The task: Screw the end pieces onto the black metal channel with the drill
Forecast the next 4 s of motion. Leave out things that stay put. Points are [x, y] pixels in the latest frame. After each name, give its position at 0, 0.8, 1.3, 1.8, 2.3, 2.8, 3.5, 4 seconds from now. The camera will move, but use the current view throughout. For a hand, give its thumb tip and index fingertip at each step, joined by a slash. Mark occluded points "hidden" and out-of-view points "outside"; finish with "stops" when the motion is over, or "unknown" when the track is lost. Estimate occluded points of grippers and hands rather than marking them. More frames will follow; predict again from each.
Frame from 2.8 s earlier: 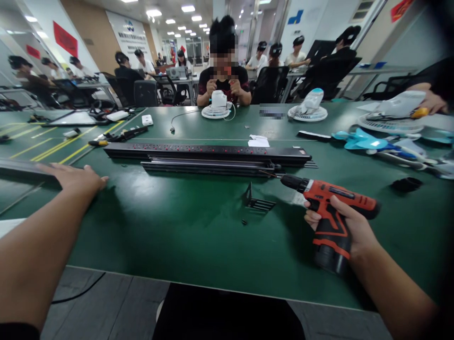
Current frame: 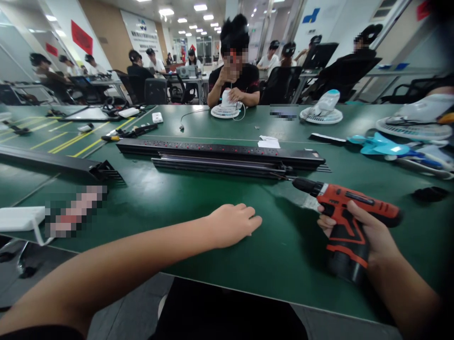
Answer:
black metal channel: [219, 166] [219, 166] [219, 166] [219, 166] [217, 168] [217, 170] [212, 188] [212, 191]
left hand: [246, 231]/[251, 222] [238, 217]/[236, 223] [143, 184]/[141, 186] [146, 178]/[144, 176] [227, 176]/[226, 161] [225, 174]/[222, 169] [214, 191]/[211, 189] [213, 195]/[212, 187]

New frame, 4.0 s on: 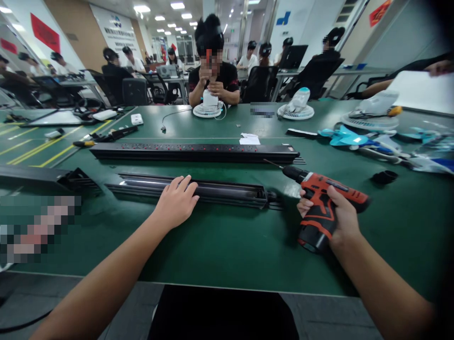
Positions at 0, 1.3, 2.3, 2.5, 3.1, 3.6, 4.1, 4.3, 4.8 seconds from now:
red and black cordless drill: [323, 201] [329, 195] [329, 198] [330, 199] [349, 223] [363, 231] [368, 233] stops
black metal channel: [191, 192] [194, 193] [194, 189] [192, 186] [189, 183] [189, 185] [188, 182] stops
left hand: [196, 196]/[195, 187] [208, 207]/[207, 191] [203, 192]/[204, 181] [200, 190]/[200, 179] [197, 187]/[198, 176] [204, 188]/[204, 173] [254, 203]/[256, 186] [254, 201]/[256, 189] [252, 197]/[253, 187]
right hand: [329, 189]/[311, 188] [338, 182]/[320, 180] [336, 185]/[315, 182] [338, 184]/[314, 182] [351, 205]/[329, 205] [365, 211]/[344, 211] [371, 214]/[345, 213] [365, 214]/[341, 215] [366, 217]/[335, 217]

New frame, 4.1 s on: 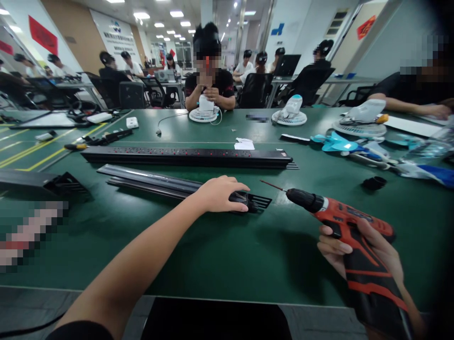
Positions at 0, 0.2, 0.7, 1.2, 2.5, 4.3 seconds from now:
red and black cordless drill: [358, 240] [355, 240] [356, 242] [353, 242] [344, 241] [336, 222]
left hand: [246, 208]/[249, 191] [247, 207]/[249, 194] [245, 203]/[246, 192] [245, 200]/[246, 189] [227, 199]/[220, 180] [222, 194]/[211, 185]
right hand: [360, 220]/[336, 219] [355, 220]/[332, 222] [355, 224]/[327, 223] [353, 223]/[325, 226] [341, 226]/[310, 230] [339, 214]/[313, 220]

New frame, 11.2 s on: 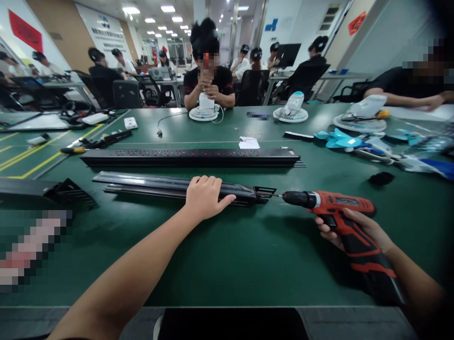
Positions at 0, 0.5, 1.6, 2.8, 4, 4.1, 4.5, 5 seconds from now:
right hand: [341, 210]/[320, 211] [344, 213]/[322, 215] [349, 214]/[326, 225] [350, 213]/[327, 225] unknown

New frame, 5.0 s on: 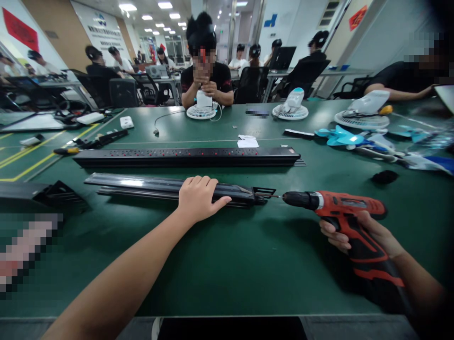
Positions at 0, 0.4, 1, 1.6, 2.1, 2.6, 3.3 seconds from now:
right hand: [362, 213]/[328, 217] [357, 213]/[333, 225] [352, 216]/[334, 227] [350, 216]/[334, 227] [349, 216]/[334, 227] [353, 218]/[328, 226] [352, 220]/[325, 224]

